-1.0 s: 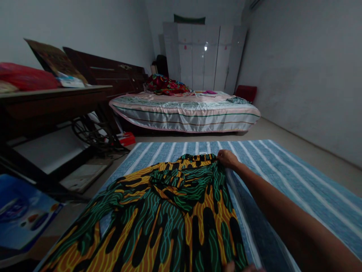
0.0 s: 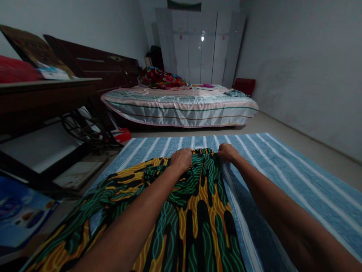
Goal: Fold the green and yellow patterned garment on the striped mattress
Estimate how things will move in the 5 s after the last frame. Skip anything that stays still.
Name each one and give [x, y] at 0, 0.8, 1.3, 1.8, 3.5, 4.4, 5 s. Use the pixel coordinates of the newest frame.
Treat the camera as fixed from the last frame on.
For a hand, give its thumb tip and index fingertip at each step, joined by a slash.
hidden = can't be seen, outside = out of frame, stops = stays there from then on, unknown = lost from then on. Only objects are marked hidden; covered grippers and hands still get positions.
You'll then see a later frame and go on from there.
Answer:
green and yellow patterned garment: [173, 215] [159, 244] [159, 251] outside outside outside outside
left hand: [189, 156]/[188, 155] outside unknown
right hand: [219, 155]/[219, 156] [221, 176]/[219, 174] [215, 195]/[215, 185] [223, 254]/[221, 223] outside outside outside

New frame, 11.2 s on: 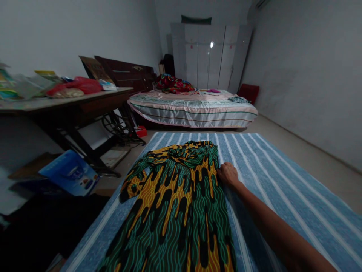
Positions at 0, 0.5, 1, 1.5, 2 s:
right hand: [219, 170]/[221, 171] [213, 179]/[213, 177] [217, 177]/[216, 177] stops

